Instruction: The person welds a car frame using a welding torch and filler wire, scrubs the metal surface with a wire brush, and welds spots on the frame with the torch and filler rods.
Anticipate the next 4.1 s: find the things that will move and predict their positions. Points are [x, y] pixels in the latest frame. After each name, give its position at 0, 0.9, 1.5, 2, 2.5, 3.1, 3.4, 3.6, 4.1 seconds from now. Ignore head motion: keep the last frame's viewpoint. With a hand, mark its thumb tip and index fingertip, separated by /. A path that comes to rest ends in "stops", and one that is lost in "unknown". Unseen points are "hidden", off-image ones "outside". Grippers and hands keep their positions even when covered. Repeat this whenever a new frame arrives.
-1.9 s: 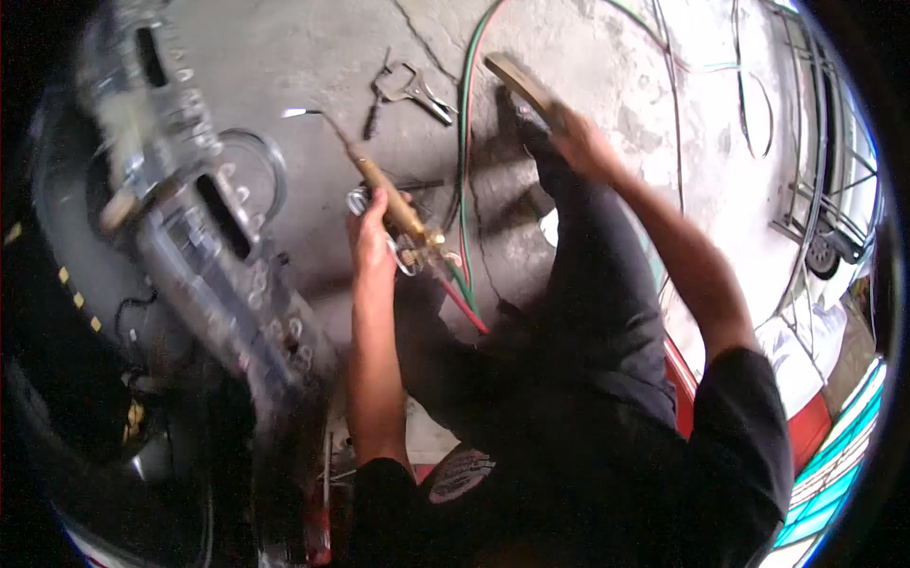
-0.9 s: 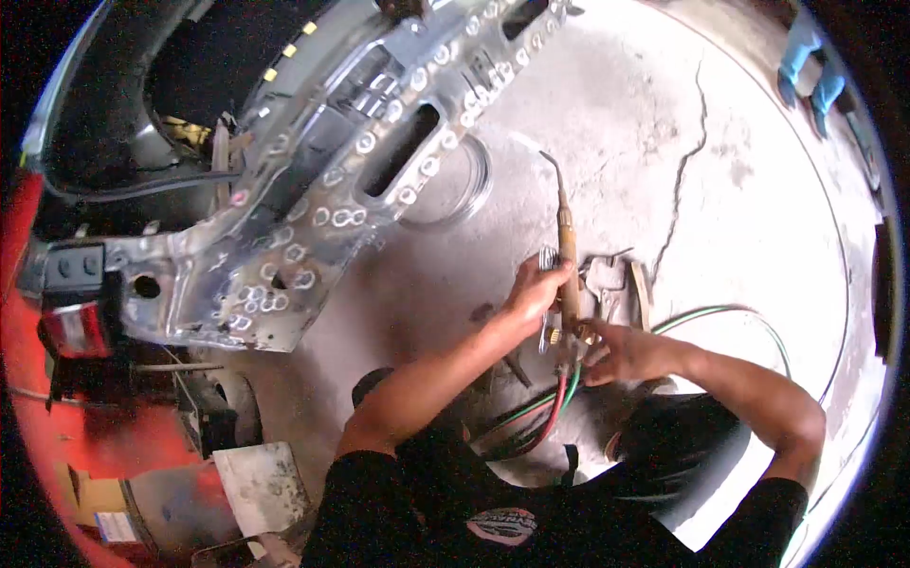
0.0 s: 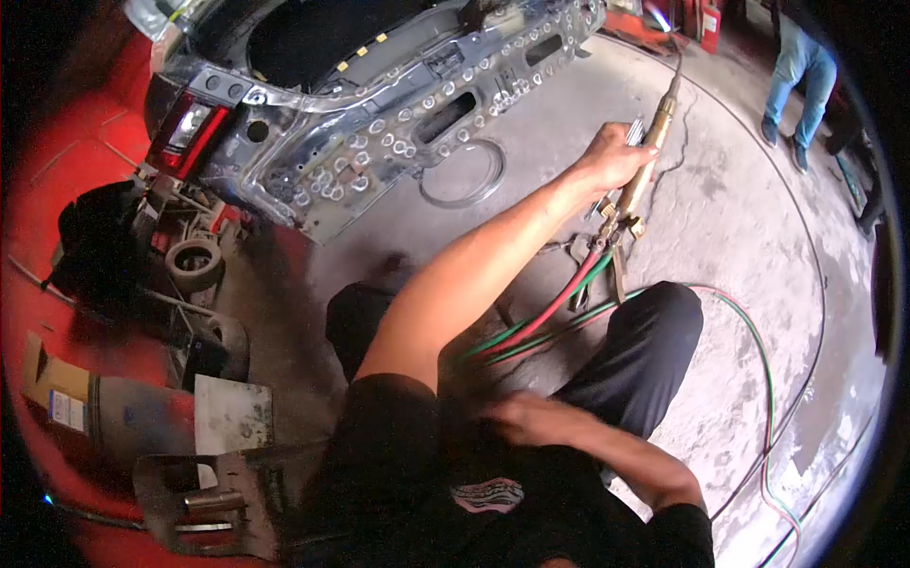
brass gas welding torch: [646, 162] [593, 182] [613, 155] [620, 108] [599, 134] [520, 145] [497, 127] [501, 125] [503, 137]
looped bundle of filler wire: [626, 153] [568, 169] [456, 228] [445, 226] [456, 194] [417, 135] [395, 131] [394, 130] hidden
left hand: [655, 151]/[649, 159] [600, 171]/[600, 176] [476, 181]/[483, 181] [454, 195]/[463, 197] [463, 188]/[464, 186] [428, 136]/[424, 127] [407, 133]/[402, 124] [402, 134]/[399, 127] [501, 259]/[498, 250]
right hand: [507, 436]/[479, 417] [529, 299]/[555, 256] [556, 227]/[574, 201] [584, 149]/[594, 135] [583, 170]/[602, 153] [542, 197]/[530, 178] [533, 174]/[507, 162] [536, 171]/[506, 158] [530, 183]/[514, 171]

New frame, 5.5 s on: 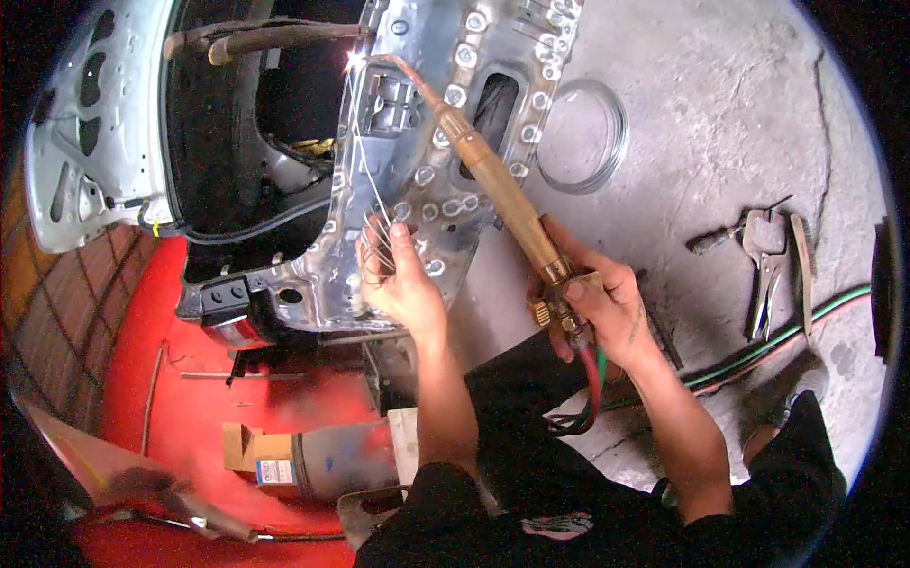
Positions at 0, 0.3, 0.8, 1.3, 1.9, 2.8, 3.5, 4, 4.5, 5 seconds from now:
looped bundle of filler wire: [380, 241] [375, 236] [372, 232] [376, 228] stops
left hand: [397, 226]/[390, 216] [393, 219]/[380, 206] [387, 217]/[374, 205] [389, 214]/[377, 201] [395, 213]/[384, 201] [392, 211]/[382, 200] stops

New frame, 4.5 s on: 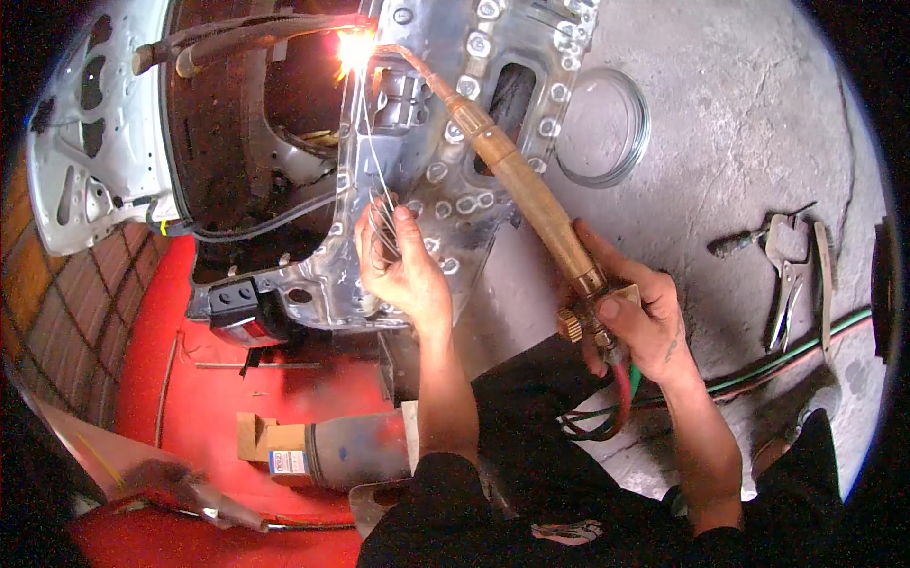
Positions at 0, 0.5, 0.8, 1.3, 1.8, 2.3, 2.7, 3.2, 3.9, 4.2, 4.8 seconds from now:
left hand: [399, 210]/[388, 198] [397, 210]/[387, 199] [396, 211]/[389, 198] [399, 210]/[385, 196] [397, 208]/[383, 195] [400, 204]/[390, 192] [400, 203]/[390, 189] [396, 202]/[385, 188] [397, 199]/[388, 186] [397, 199]/[386, 185] [395, 193]/[384, 180]

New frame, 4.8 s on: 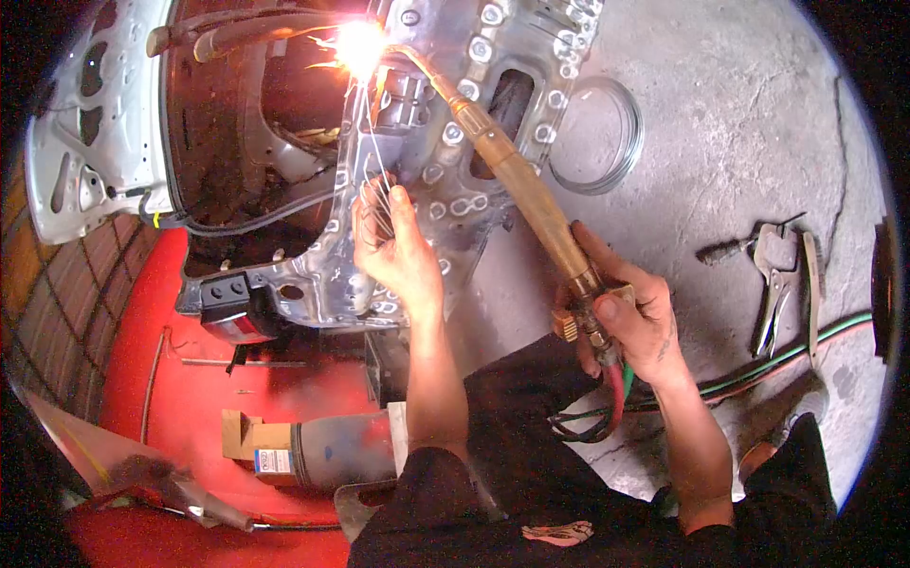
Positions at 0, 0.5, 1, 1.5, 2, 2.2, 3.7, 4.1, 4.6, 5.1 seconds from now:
right hand: [602, 301]/[573, 234] [603, 297]/[574, 236] [602, 300]/[574, 235] [603, 301]/[575, 235] [606, 299]/[579, 233] [603, 301]/[578, 235] [620, 286]/[581, 231] [620, 284]/[581, 231] [615, 291]/[578, 235] [615, 291]/[585, 227]

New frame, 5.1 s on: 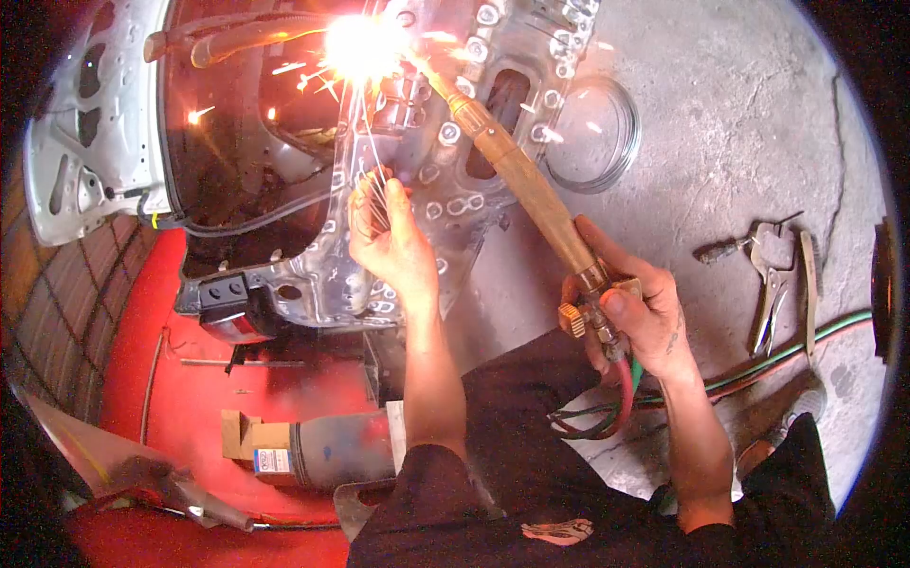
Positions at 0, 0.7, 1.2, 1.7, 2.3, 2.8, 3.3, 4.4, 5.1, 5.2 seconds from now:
right hand: [608, 290]/[579, 227] [591, 304]/[569, 241] [589, 302]/[569, 239] [587, 302]/[569, 234] [591, 302]/[569, 236] [607, 290]/[575, 228] [615, 284]/[577, 228] [598, 299]/[572, 236] [605, 290]/[579, 225] [606, 291]/[579, 225]

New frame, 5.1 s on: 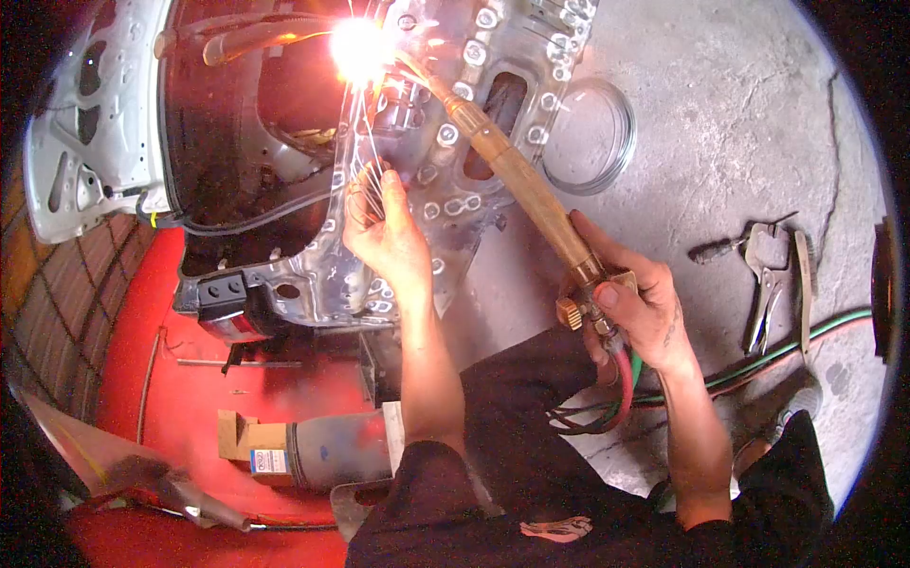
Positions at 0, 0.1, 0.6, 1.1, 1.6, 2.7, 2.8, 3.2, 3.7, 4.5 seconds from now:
right hand: [599, 286]/[574, 224] [600, 286]/[574, 224] [583, 300]/[570, 231] [583, 300]/[566, 235] [593, 295]/[571, 236] [590, 294]/[571, 233] [591, 294]/[571, 232] [593, 294]/[569, 235] [587, 299]/[566, 237] [593, 292]/[570, 232]

